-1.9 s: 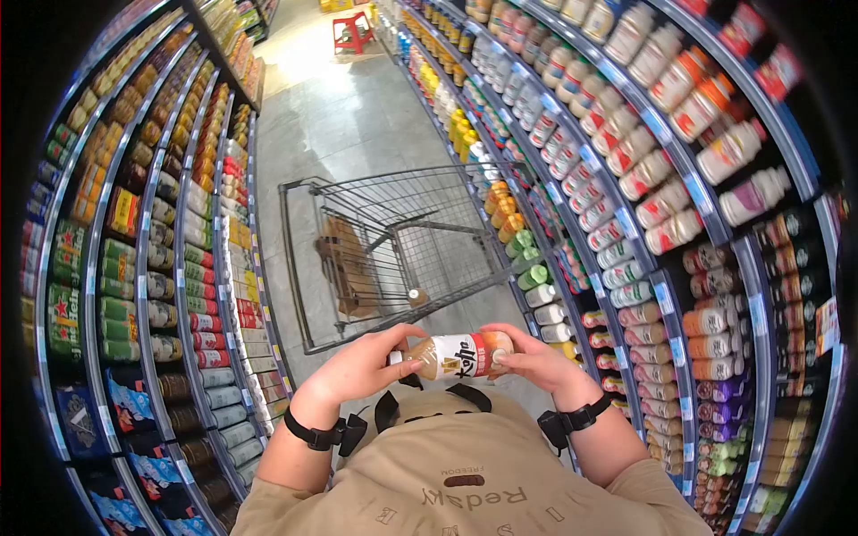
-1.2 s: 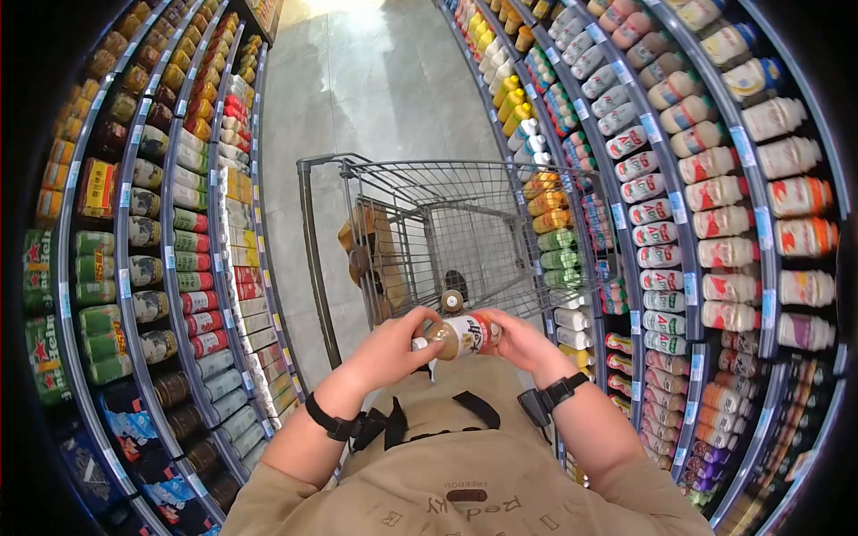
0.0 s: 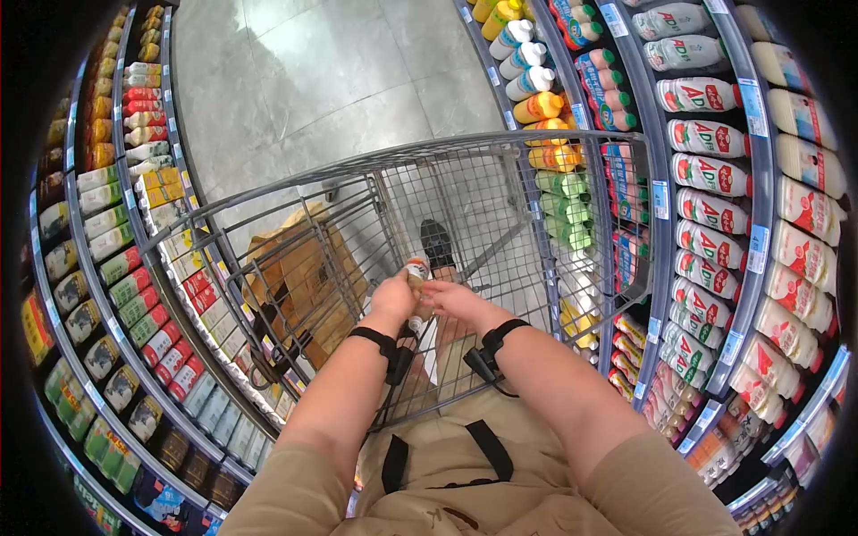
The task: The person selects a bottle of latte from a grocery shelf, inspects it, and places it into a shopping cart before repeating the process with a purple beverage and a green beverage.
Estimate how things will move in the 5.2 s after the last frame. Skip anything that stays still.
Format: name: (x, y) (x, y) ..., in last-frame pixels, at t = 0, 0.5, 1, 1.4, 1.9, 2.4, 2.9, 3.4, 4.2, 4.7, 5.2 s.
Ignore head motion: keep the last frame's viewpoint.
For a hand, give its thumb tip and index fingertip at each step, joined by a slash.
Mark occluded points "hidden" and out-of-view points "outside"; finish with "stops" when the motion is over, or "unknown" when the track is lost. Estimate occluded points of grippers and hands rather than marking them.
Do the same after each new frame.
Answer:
white and orange latte bottle: (720, 451) (720, 451) (720, 451) (720, 451) (720, 451) (720, 451) (720, 451) (717, 454) (702, 452) (708, 467) (666, 500)
left hand: (418, 292)/(406, 272) (397, 300)/(388, 279) (343, 452)/(338, 427) (351, 466)/(343, 444) (434, 482)/(429, 459) (577, 492)/(586, 475) (659, 499)/(670, 489) (723, 479)/(735, 470) (711, 469)/(717, 456) (706, 500)/(727, 478) (677, 519)/(685, 507)
right hand: (429, 299)/(420, 286) (460, 302)/(456, 289) (554, 383)/(550, 356) (569, 449)/(572, 430) (583, 462)/(584, 451) (603, 496)/(606, 489) (632, 499)/(638, 492) (693, 503)/(713, 491) (698, 488)/(711, 477) (691, 494)/(715, 473) (653, 524)/(663, 501)

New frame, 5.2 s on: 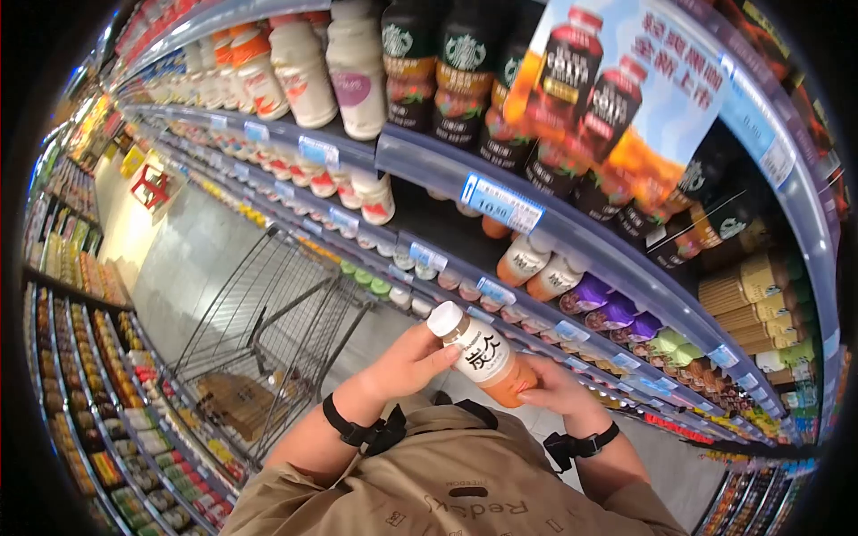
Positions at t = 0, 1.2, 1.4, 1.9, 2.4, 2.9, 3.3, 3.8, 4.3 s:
white and orange latte bottle: (485, 356) (262, 445) (232, 444) (231, 428) (243, 367) (266, 362) stops
left hand: (459, 354)/(470, 330) (222, 458)/(217, 442) (201, 455)/(201, 447) (208, 436)/(208, 428) (230, 365)/(227, 365) (266, 363)/(262, 365) (265, 361)/(262, 367) (219, 381)/(220, 377) (220, 434)/(221, 426)
right hand: (514, 399)/(499, 362) (274, 445)/(270, 430) (234, 442)/(237, 431) (234, 416)/(241, 416) (245, 366)/(251, 359) (263, 363)/(268, 363) (267, 356)/(274, 357) (252, 336)/(259, 335) (296, 391)/(297, 386)

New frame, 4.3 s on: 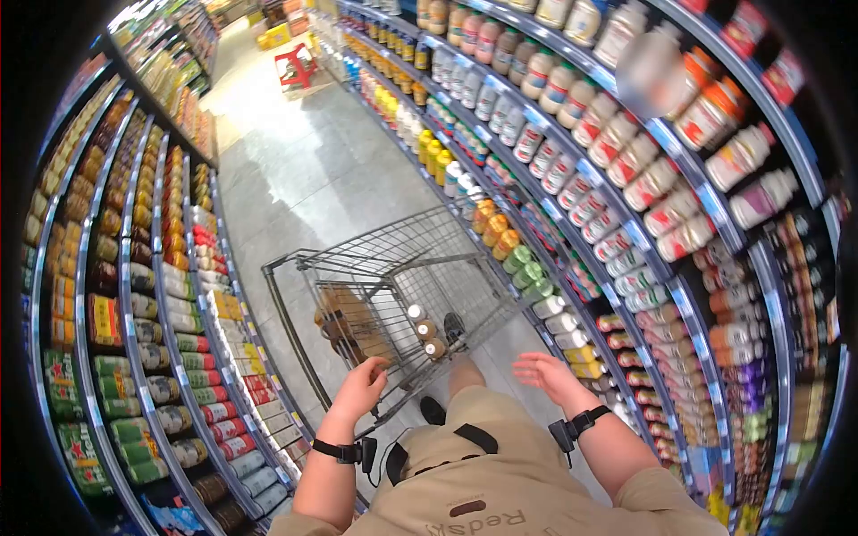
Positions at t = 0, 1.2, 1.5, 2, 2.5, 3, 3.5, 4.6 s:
white and orange latte bottle: (731, 336) (731, 336) (731, 336) (726, 354) (719, 374) (712, 395) (691, 405) (415, 390)
left hand: (385, 376)/(385, 365) (649, 392)/(651, 383) (692, 374)/(695, 363) (747, 341)/(747, 329) (740, 354)/(745, 341) (743, 393)/(748, 372) (715, 389)/(710, 380) (411, 391)/(396, 373)
right hand: (529, 363)/(520, 356) (691, 434)/(690, 423) (706, 428)/(707, 414) (748, 381)/(756, 358) (738, 370)/(748, 343) (708, 423)/(704, 393) (711, 420)/(694, 403) (455, 380)/(440, 374)

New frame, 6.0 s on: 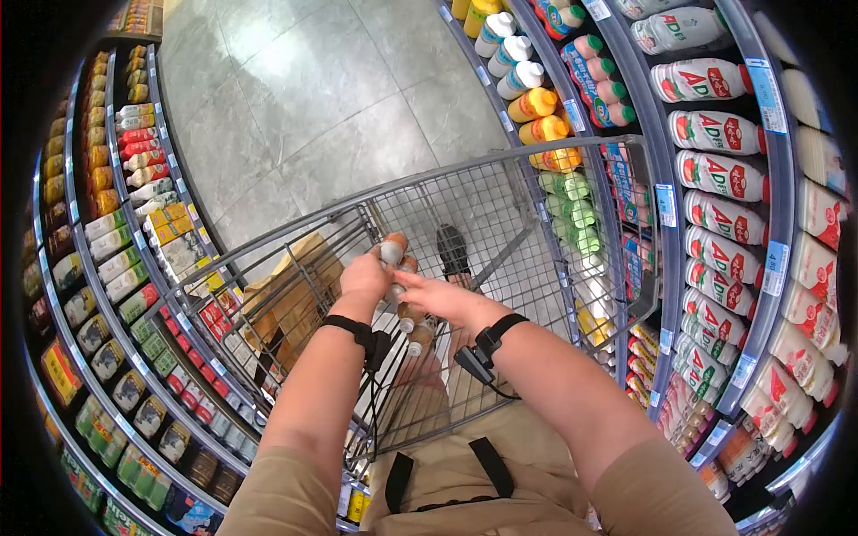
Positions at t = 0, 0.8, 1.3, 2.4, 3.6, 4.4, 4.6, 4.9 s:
white and orange latte bottle: (714, 488) (714, 488) (714, 488) (714, 488) (710, 497) (695, 522) (667, 528) outside
left hand: (393, 266)/(380, 249) (312, 416)/(305, 393) (320, 460)/(314, 441) (543, 509)/(552, 489) (714, 507)/(727, 498) (691, 534)/(703, 532) outside outside
right hand: (399, 296)/(395, 275) (517, 413)/(500, 370) (581, 501)/(583, 478) (606, 525)/(608, 516) (673, 530)/(687, 520) (672, 531)/(698, 515) outside/(673, 521) outside

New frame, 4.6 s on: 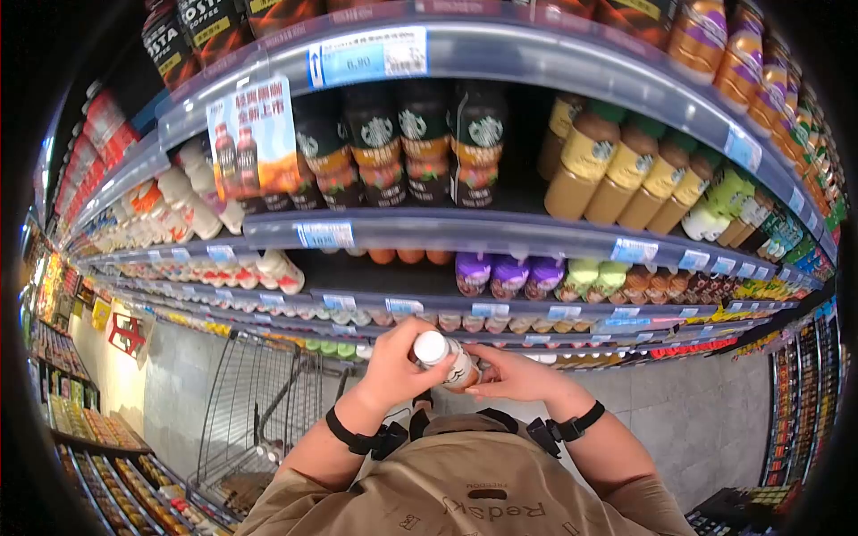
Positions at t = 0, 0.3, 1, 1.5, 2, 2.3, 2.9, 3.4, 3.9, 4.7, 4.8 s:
white and orange latte bottle: (448, 362) (475, 422) (415, 476) (280, 527) (243, 527) (234, 497) (238, 451) (260, 445) (249, 443) stops
left hand: (453, 359)/(434, 338) (459, 396)/(447, 393) (372, 482)/(370, 471) outside/(245, 532) outside/(216, 535) (205, 509)/(206, 503) (225, 447)/(225, 450) (251, 443)/(248, 444) (243, 449)/(239, 451) (232, 528)/(230, 523) (237, 530)/(234, 524)
right hand: (470, 393)/(457, 346) (507, 447)/(495, 438) (441, 473)/(427, 478) (273, 524)/(282, 526) (229, 514)/(240, 518) (223, 478)/(232, 487) (229, 447)/(238, 446) (252, 450)/(259, 448) (250, 432)/(258, 429) (274, 460)/(276, 457) (295, 465)/(296, 462)

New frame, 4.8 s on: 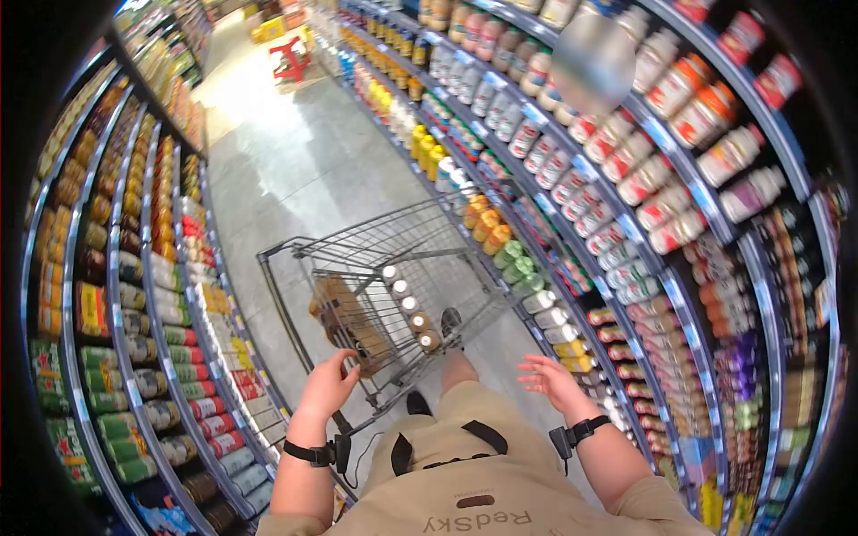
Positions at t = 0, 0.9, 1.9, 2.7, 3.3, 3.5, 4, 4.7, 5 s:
purple beverage bottle: (735, 348) (735, 348) (735, 348) (733, 363) (737, 375) (733, 388) (700, 435) (662, 437) (587, 427)
left hand: (358, 370)/(353, 357) (613, 409)/(612, 391) (742, 363)/(745, 347) (741, 370)/(743, 360) (746, 381)/(754, 366) (752, 390)/(759, 377) (714, 425)/(712, 416) (679, 436)/(674, 424) (592, 438)/(569, 427)
right hand: (535, 365)/(524, 358) (654, 462)/(649, 456) (714, 441)/(716, 428) (738, 388)/(747, 368) (732, 385)/(743, 370) (720, 406)/(731, 387) (706, 455)/(701, 444) (677, 445)/(658, 438) (619, 427)/(599, 422)

